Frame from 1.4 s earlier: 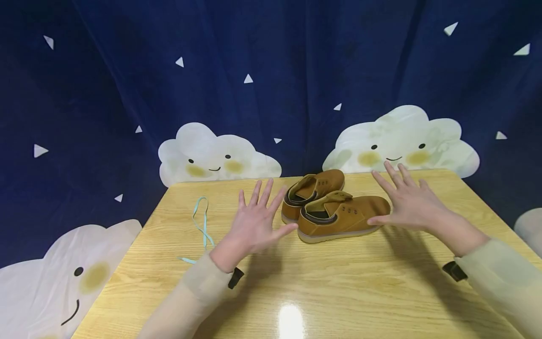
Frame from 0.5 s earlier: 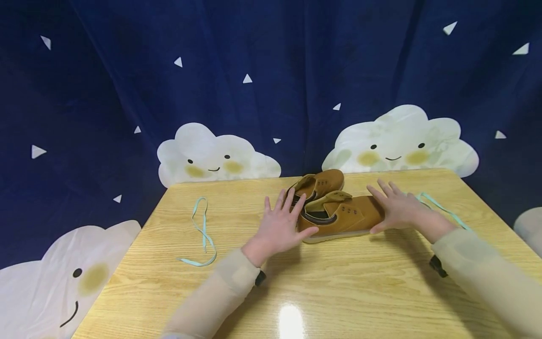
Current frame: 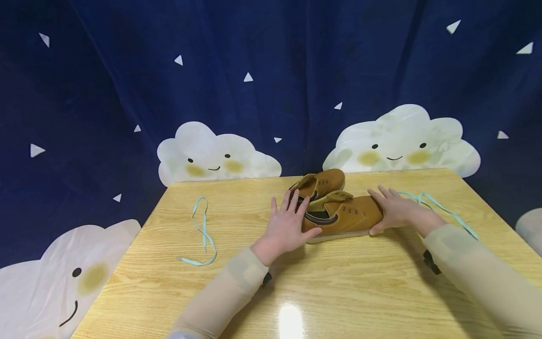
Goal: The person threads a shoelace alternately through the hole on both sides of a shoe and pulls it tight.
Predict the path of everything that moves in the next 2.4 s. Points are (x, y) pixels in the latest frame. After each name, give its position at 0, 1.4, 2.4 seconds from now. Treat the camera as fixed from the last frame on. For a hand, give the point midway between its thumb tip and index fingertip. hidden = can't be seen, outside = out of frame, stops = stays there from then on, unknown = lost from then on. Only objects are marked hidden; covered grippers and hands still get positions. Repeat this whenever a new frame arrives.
brown suede shoe: (344, 219) (325, 235) (319, 237)
left hand: (317, 212) (295, 227) (308, 225)
right hand: (370, 211) (357, 233) (346, 237)

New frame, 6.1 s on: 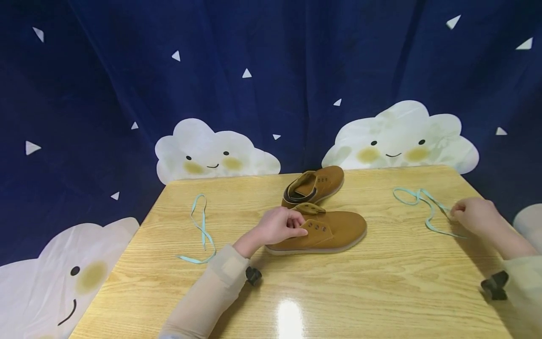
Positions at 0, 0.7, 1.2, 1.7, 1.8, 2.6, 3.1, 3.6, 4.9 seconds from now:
light blue shoelace: (425, 200) (421, 201) (406, 201) (401, 187) (400, 186) (399, 195) (393, 197) (390, 196) (387, 197)
right hand: (457, 211) (430, 193) (406, 201) (395, 211) (392, 212) (350, 231) (333, 240) (331, 241) (330, 238)

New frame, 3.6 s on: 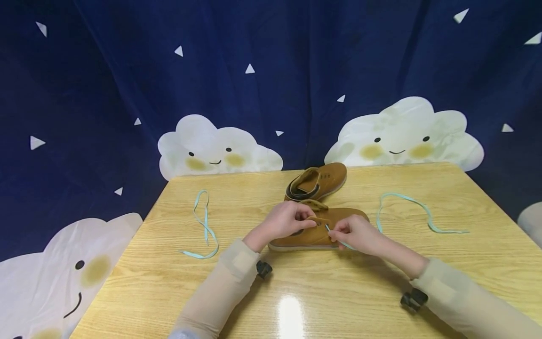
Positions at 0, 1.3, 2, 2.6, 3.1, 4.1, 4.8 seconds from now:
light blue shoelace: (393, 194) (391, 195) (390, 194) (391, 194) (391, 194) (340, 246) (336, 243)
left hand: (318, 224) (319, 224) (319, 225) (321, 217) (326, 223) (281, 180) (240, 172)
right hand: (333, 238) (332, 235) (331, 226) (335, 232) stops

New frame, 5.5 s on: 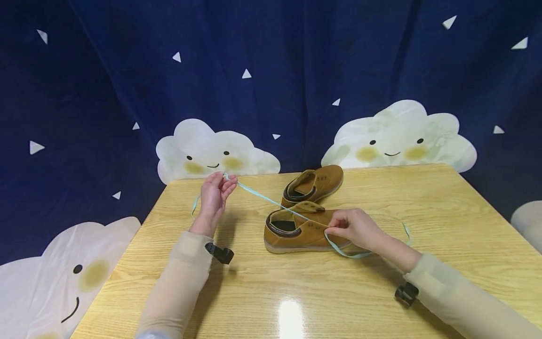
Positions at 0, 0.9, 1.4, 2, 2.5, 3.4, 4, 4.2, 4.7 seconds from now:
left hand: (226, 173) (307, 196) (313, 205) (312, 213) (311, 213) (313, 213) (318, 211) stops
right hand: (331, 233) (330, 206) stops

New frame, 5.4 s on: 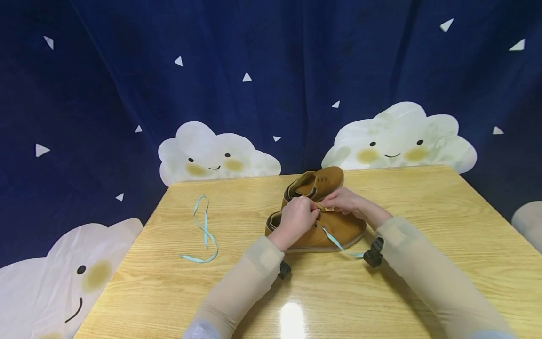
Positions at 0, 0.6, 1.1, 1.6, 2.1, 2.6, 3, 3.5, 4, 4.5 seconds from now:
light blue shoelace: (335, 241) (334, 241) (333, 241) (333, 240) (333, 240) (332, 239) (330, 237) (327, 233) stops
left hand: (319, 213) (310, 198) stops
right hand: (323, 208) (322, 207) (322, 206) (334, 192) (350, 177) (357, 169) (371, 160) (382, 152) (392, 141) (394, 142)

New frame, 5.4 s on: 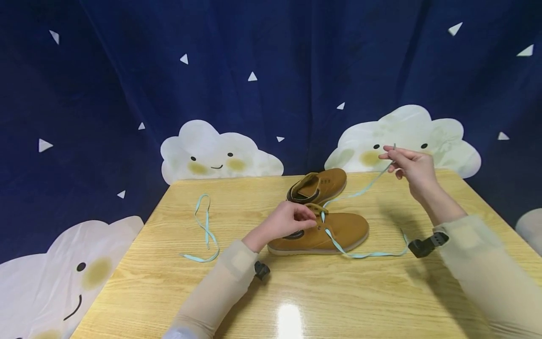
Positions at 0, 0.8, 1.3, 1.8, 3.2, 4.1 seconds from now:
light blue shoelace: (328, 231) (327, 231) (327, 231) (328, 231) (336, 244) (337, 244)
right hand: (387, 149) (391, 159) (384, 167) (368, 184) (326, 232) (323, 226)

